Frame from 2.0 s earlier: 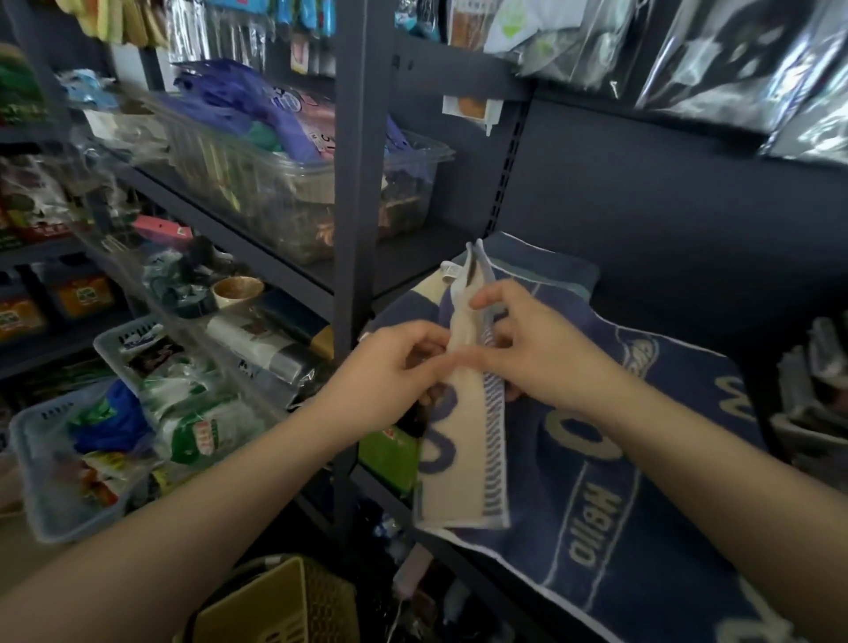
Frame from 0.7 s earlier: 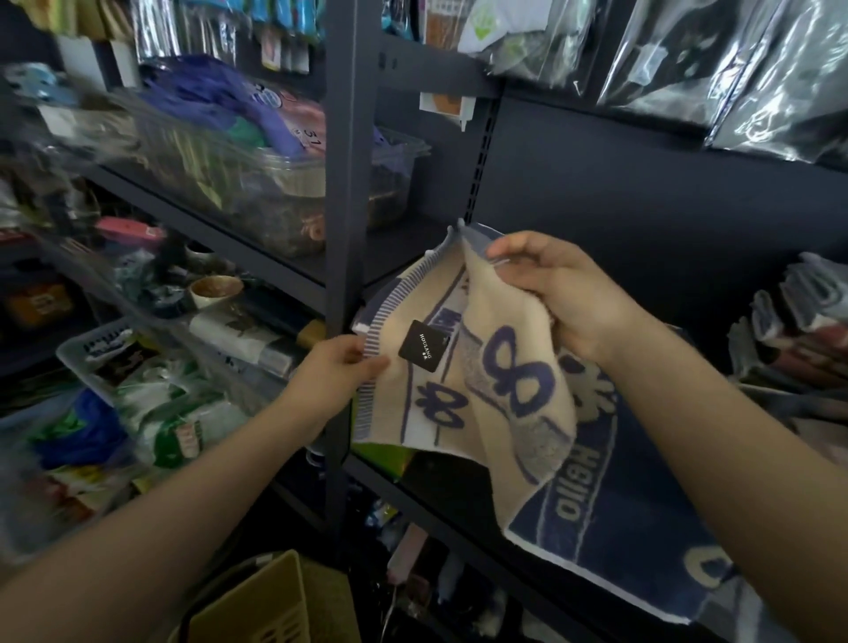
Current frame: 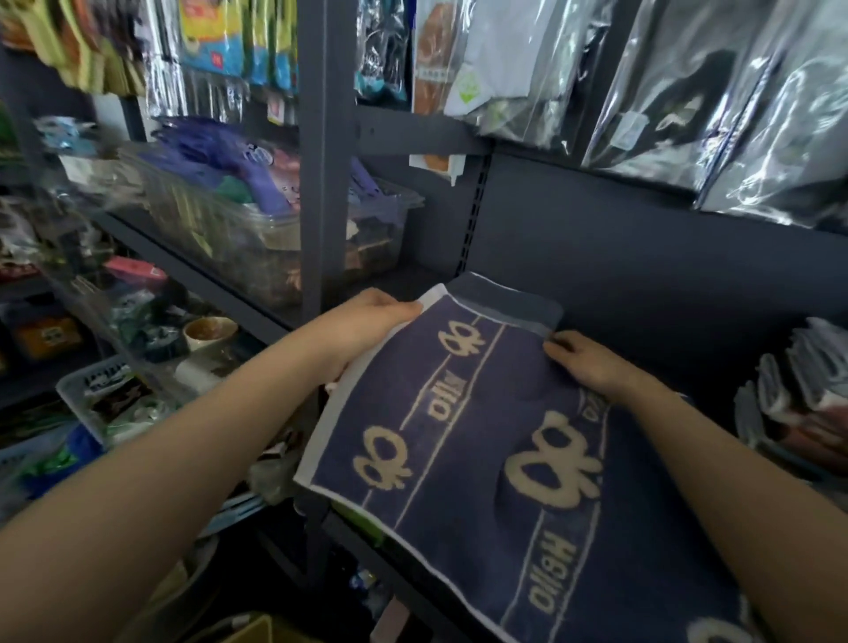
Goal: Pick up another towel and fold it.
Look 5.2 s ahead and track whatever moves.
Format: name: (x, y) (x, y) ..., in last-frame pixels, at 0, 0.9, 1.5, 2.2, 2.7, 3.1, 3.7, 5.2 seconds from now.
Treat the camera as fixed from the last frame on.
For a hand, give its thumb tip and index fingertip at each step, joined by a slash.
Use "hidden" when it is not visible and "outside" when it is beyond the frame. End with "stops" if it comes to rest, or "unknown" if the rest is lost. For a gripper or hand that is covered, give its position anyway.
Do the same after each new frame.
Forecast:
purple towel with cream bows and Hello text: (530, 477) (544, 435) (557, 414) (533, 417) (524, 428) (527, 415) (537, 408) (462, 399)
left hand: (425, 299)/(420, 314) (421, 320)/(403, 339) (360, 344)/(366, 362) (446, 426)/(457, 360) (417, 461)/(439, 362) (436, 502)/(457, 462) (688, 464)/(672, 474) (437, 341)/(413, 363)
right hand: (540, 343)/(541, 346) (504, 305)/(497, 303) (413, 396)/(392, 369) (556, 588)/(542, 492) outside/(610, 612) (663, 624)/(625, 563) (705, 384)/(692, 379) (481, 298)/(473, 296)

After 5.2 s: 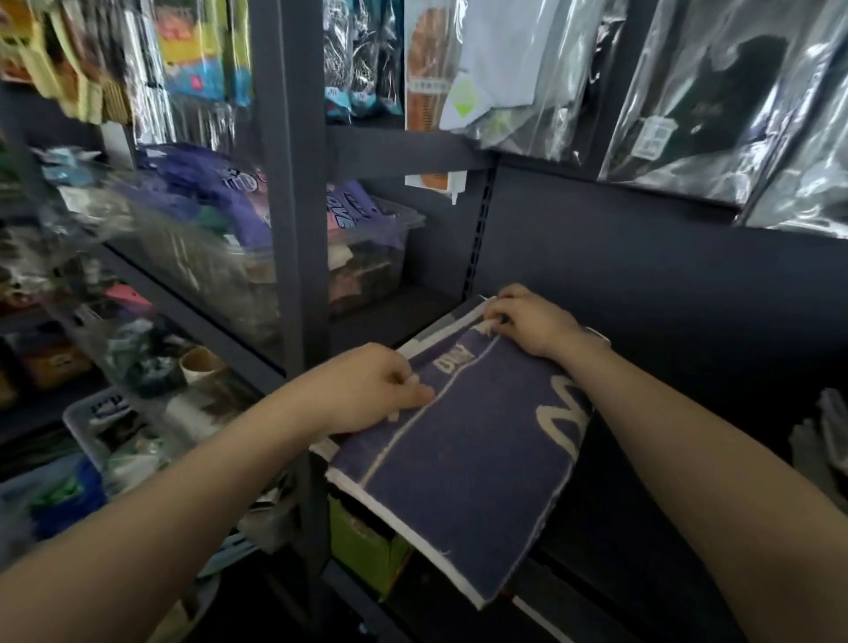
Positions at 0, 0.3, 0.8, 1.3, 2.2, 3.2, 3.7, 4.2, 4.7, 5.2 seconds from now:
purple towel with cream bows and Hello text: (470, 444) (454, 410) (464, 413) (464, 385) (473, 396) (450, 392) (467, 386) (458, 370) (447, 365) (445, 379)
left hand: (438, 385)/(411, 411) (404, 322)/(389, 338) (439, 344)/(407, 347) (434, 285)/(416, 303) (467, 378)/(474, 367) (444, 498)/(457, 447) (432, 349)/(413, 337) (425, 292)/(415, 295) (469, 514)/(487, 445) (436, 518)/(454, 434)
right hand: (490, 324)/(481, 320) (503, 286)/(500, 291) (571, 332)/(585, 346) (593, 287)/(603, 287) (552, 341)/(547, 350) (471, 473)/(491, 519) (556, 345)/(556, 348) (551, 310)/(555, 316) (522, 361)/(523, 361) (538, 357)/(543, 352)

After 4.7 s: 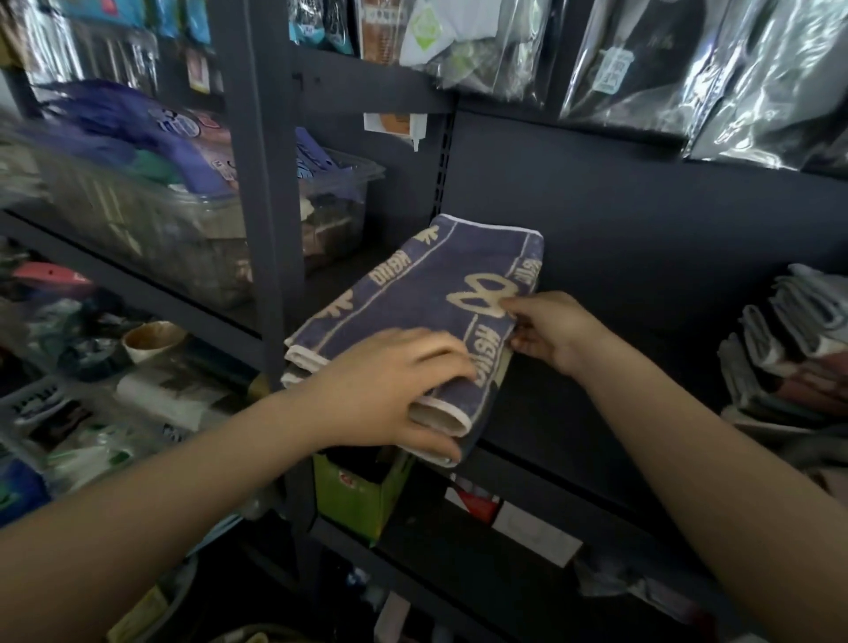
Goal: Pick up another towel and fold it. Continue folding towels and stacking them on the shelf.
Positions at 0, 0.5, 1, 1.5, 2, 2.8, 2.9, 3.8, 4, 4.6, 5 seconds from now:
left hand: (466, 435)/(474, 374) (432, 446)/(442, 368) (446, 404)/(447, 377) (607, 370)/(583, 329) outside outside outside (466, 496)/(423, 467) (451, 517)/(404, 518) outside outside/(254, 611)
right hand: (495, 301)/(496, 301) (508, 297)/(511, 294) (458, 308)/(452, 285) (598, 337)/(603, 293) outside outside outside (706, 507)/(746, 510) (688, 518)/(711, 497) outside (468, 625)/(487, 616)

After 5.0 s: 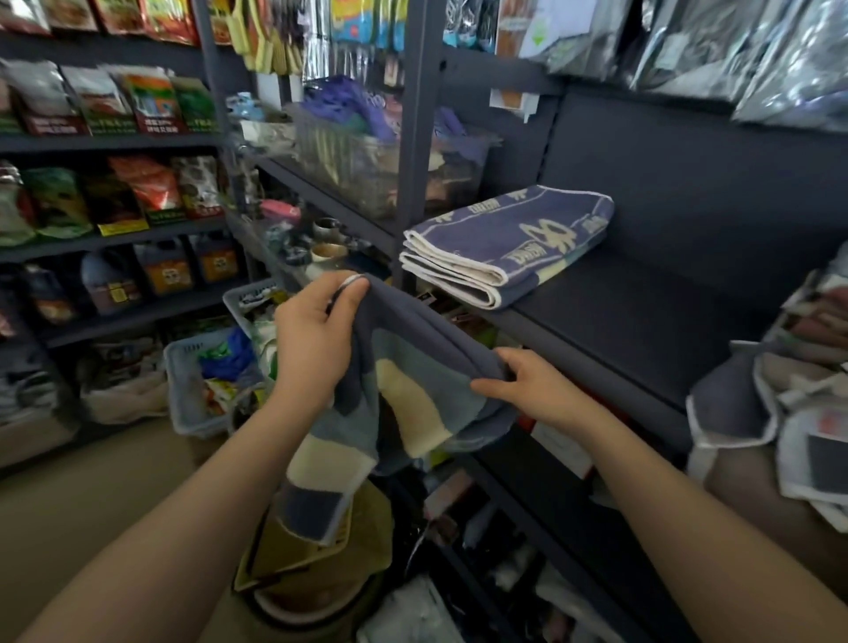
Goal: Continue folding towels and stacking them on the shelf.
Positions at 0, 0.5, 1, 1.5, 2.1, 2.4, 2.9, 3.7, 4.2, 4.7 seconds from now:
navy, teal and cream striped towel: (398, 404) (511, 480) (528, 453) (516, 505) (578, 569) (549, 516) (558, 588) (598, 624) (543, 573) (537, 535)
left hand: (355, 275)/(370, 277) (511, 366)/(515, 338) (483, 320)/(472, 332) (498, 373)/(499, 343) (532, 417)/(553, 394) (505, 414)/(521, 419) (530, 401)/(545, 400) (570, 417)/(602, 426) (503, 360)/(526, 363) (453, 442)/(462, 431)
right hand: (468, 383)/(482, 388) (514, 374)/(497, 359) (551, 392)/(591, 397) (573, 400)/(574, 367) (567, 411)/(571, 428) (572, 407)/(570, 417) (554, 444)/(554, 448) (571, 420)/(581, 430) (552, 493)/(542, 499) (520, 427)/(534, 441)

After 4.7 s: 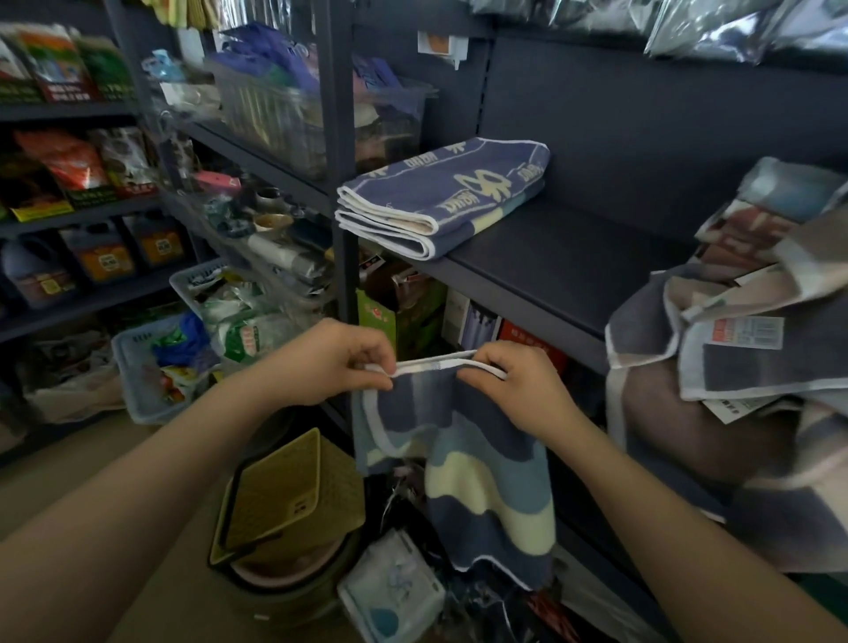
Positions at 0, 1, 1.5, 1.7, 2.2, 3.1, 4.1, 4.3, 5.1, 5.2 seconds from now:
navy, teal and cream striped towel: (464, 457) (376, 283) (494, 225) (510, 236) (497, 258) (474, 238) (489, 253) (492, 265) (472, 251) (472, 252)
left hand: (391, 387)/(397, 375) (308, 135)/(305, 135) outside (468, 30)/(466, 34) (438, 124)/(440, 125) (360, 210)/(357, 223) (455, 155)/(451, 168) (469, 193)/(455, 167) (527, 293)/(535, 237) (529, 300)/(541, 244)
right hand: (457, 368)/(471, 380) (504, 249)/(503, 252) (631, 76)/(625, 92) (621, 120)/(632, 134) (492, 154)/(492, 159) (387, 182)/(383, 189) (459, 164)/(457, 157) (486, 183)/(488, 165) (568, 256)/(581, 236) (595, 253)/(622, 244)

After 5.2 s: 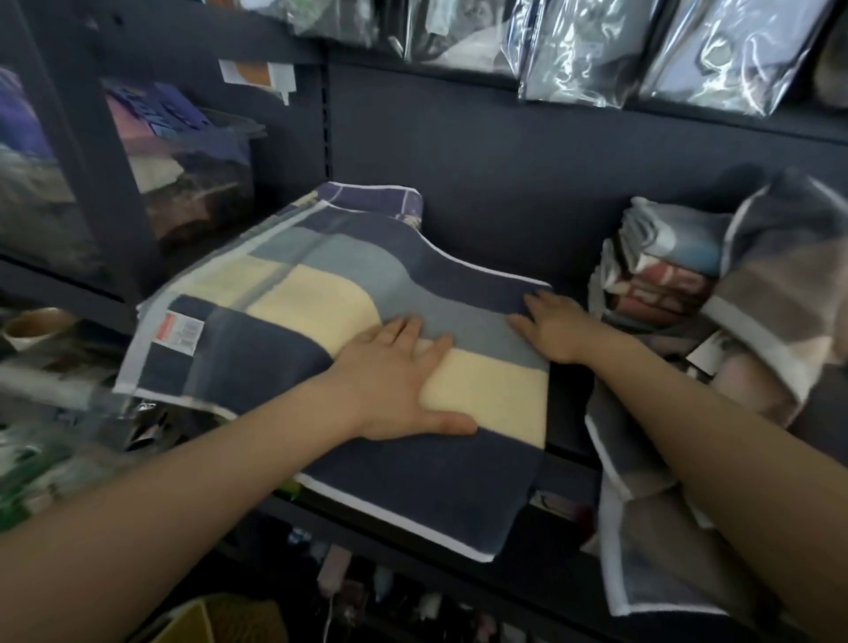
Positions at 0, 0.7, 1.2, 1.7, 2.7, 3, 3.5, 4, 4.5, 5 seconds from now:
navy, teal and cream striped towel: (371, 345) (357, 335) (343, 333) (352, 295) (292, 325) (296, 324) (301, 322) (253, 301) (239, 305) (247, 309)
left hand: (472, 419)/(458, 329) (550, 295)/(529, 256) (463, 275)/(475, 266) (321, 283)/(343, 273) (177, 279)/(165, 304) (190, 263)/(168, 290) (177, 279)/(161, 302) (102, 322)/(138, 344) (147, 361)/(151, 359) (108, 322)/(144, 359)
right hand: (507, 314)/(526, 293) (488, 238)/(491, 240) (463, 244)/(442, 231) (395, 145)/(395, 142) (315, 186)/(324, 196) (318, 193)/(319, 198) (312, 204)/(313, 187) (66, 409)/(114, 338) (134, 379)/(165, 331) (188, 401)/(161, 369)

